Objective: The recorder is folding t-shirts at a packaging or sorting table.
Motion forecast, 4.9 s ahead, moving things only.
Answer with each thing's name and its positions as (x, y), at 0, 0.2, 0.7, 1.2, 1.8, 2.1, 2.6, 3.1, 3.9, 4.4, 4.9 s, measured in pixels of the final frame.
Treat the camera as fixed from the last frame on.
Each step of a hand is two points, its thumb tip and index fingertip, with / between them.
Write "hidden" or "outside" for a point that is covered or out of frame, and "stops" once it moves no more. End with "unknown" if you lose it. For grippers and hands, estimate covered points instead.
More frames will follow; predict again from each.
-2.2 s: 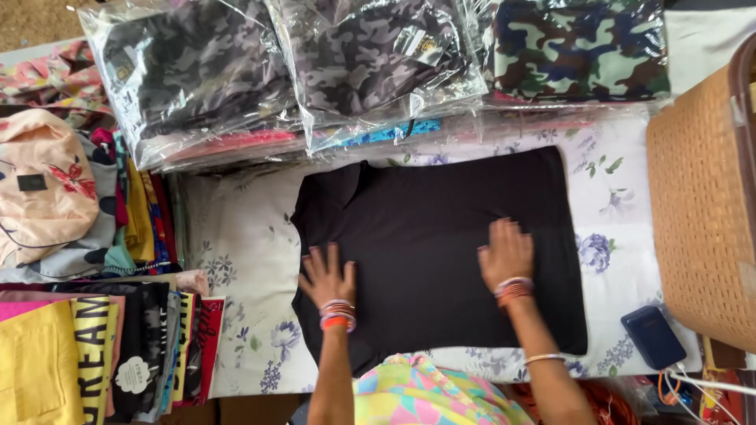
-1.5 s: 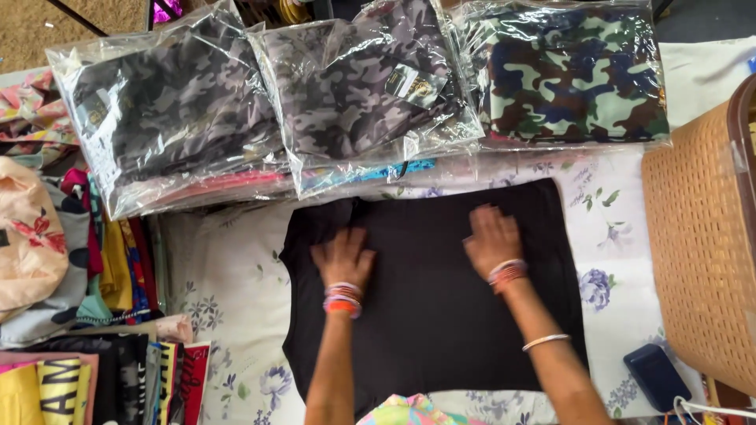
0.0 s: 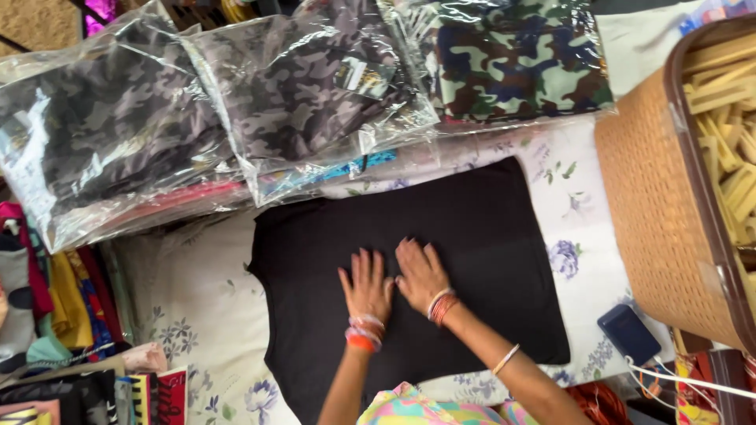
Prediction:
left hand: (392, 280)/(376, 254) (337, 305)/(317, 287) (314, 296)/(289, 281) (320, 345)/(296, 328) (411, 344)/(398, 318) (307, 366)/(278, 357) (389, 335)/(369, 310) (299, 344)/(277, 328) (310, 274)/(286, 258) (390, 260)/(377, 233) (277, 240)/(254, 224)
right hand: (400, 279)/(405, 246) (464, 269)/(478, 238) (505, 245)/(538, 226) (535, 294)/(563, 275) (419, 339)/(424, 304) (554, 305)/(585, 284) (440, 330)/(450, 296) (530, 280)/(556, 255) (510, 233)/(528, 207) (399, 271)/(392, 239) (496, 179)/(517, 150)

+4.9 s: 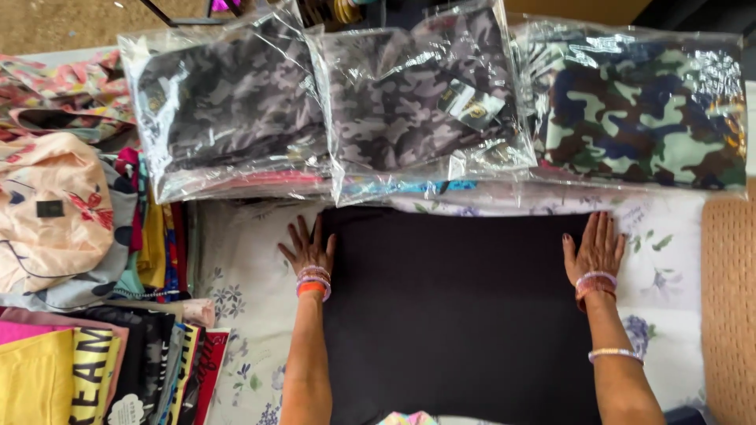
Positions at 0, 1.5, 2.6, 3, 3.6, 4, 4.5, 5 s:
black t-shirt: (458, 316) (458, 316) (458, 316) (457, 317) (459, 319) (455, 312) (460, 290) (452, 277)
left hand: (334, 235)/(318, 213) (338, 381)/(313, 359) (345, 406)/(307, 386) (335, 407)/(326, 375) (326, 384)/(332, 373) (340, 413)/(336, 398) (337, 319)/(335, 308) (297, 302)/(293, 293)
right hand: (568, 235)/(599, 212) (602, 404)/(628, 393) (574, 415)/(609, 402) (562, 414)/(580, 394) (511, 404)/(516, 383) (586, 406)/(587, 389) (597, 348)/(600, 337) (589, 313)/(602, 304)

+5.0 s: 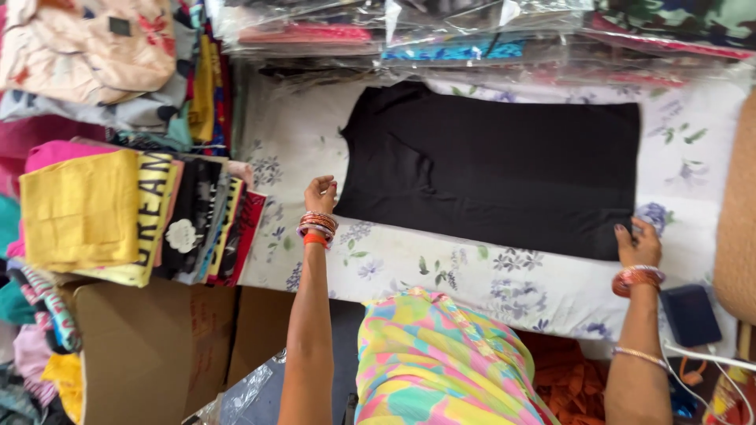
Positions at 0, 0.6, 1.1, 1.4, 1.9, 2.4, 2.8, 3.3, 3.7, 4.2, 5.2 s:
black t-shirt: (488, 172) (487, 171) (493, 171) (497, 180) (483, 218) stops
left hand: (335, 183)/(332, 176) (350, 205)/(345, 191) (342, 200)/(340, 188) (336, 205)/(339, 194) (334, 254)/(333, 245) (333, 253)/(327, 245) (337, 254)/(335, 240) (427, 250)/(422, 221) (424, 243)/(424, 219) (435, 240)/(434, 237) (392, 250)/(385, 224)
right hand: (616, 226)/(631, 220) (610, 254)/(632, 243) (634, 253)/(652, 245) (656, 263)/(672, 253) (617, 302)/(631, 290) (615, 300)/(636, 289) (612, 297)/(643, 285) (478, 283)/(487, 251) (580, 270)/(587, 256) (583, 264)/(587, 260) (590, 269)/(628, 254)

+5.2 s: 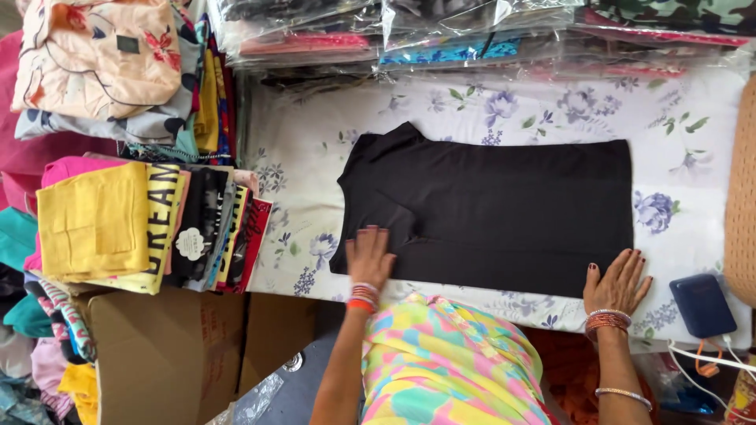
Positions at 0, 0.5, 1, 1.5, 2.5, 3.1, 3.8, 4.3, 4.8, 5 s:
black t-shirt: (484, 216) (484, 216) (484, 216) (484, 219) (475, 231) stops
left hand: (393, 255)/(385, 230) (404, 253)/(397, 225) (395, 205)/(389, 196) (410, 163)/(395, 128) (367, 206)/(377, 196) (366, 231)/(373, 227) (352, 182)/(339, 172) (363, 184)/(354, 174) (412, 237)/(404, 222) (400, 222)/(399, 214)
right hand: (593, 265)/(631, 248) (522, 274)/(542, 247) (590, 243)/(625, 227) (611, 172)/(597, 135) (588, 221)/(592, 211) (590, 225)/(589, 217) (589, 230)/(586, 223) (592, 239)/(589, 228) stops

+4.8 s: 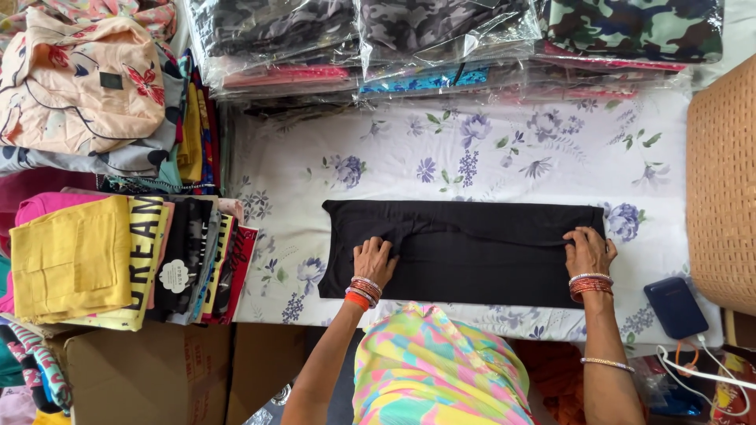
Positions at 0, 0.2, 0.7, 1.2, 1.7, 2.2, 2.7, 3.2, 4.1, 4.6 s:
left hand: (399, 260)/(389, 245) (385, 247)/(384, 238) (374, 259)/(389, 247) (363, 262)/(381, 251) (401, 224)/(399, 213) (364, 217)/(361, 195) (368, 215)/(357, 190) (364, 216)/(342, 196) (376, 216)/(353, 195) (370, 224)/(360, 202)
right hand: (567, 247)/(567, 237) (570, 246)/(568, 237) (572, 244)/(568, 236) (576, 245)/(570, 236) (495, 235)/(499, 215) (548, 217)/(570, 193) (547, 212)/(577, 191) (571, 218)/(596, 198) (551, 215)/(577, 197) (576, 221)/(604, 203)

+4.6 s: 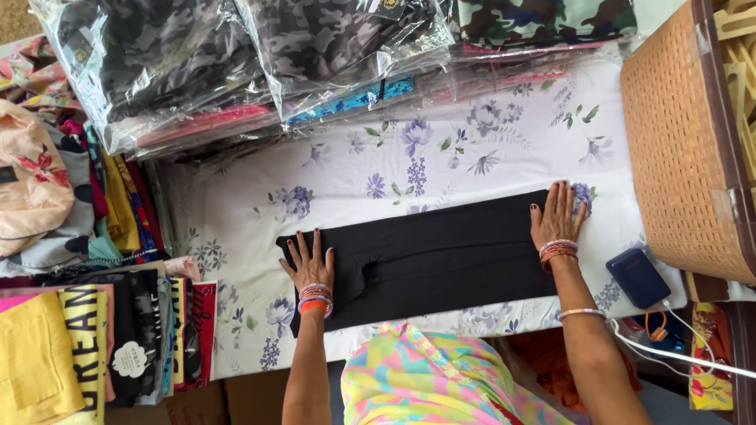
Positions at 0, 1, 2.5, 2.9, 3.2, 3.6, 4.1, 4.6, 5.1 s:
black t-shirt: (425, 262) (425, 262) (427, 265) (427, 262) (415, 269) (369, 277) (349, 273) (343, 267) (339, 278)
left hand: (331, 249)/(316, 228) (348, 264)/(320, 244) (420, 265)/(399, 237) (392, 258)/(396, 241) (385, 259)/(394, 243) (374, 260)/(395, 244) (318, 337)/(335, 321) (368, 346)/(369, 341) (427, 306)/(412, 289)
right hand: (534, 205)/(557, 181) (520, 226)/(544, 201) (545, 222)/(565, 224) (543, 220)/(556, 231) (538, 214)/(529, 209) (411, 222)/(403, 228) (322, 252)/(322, 249) (289, 268)/(293, 254) (391, 216)/(408, 197)

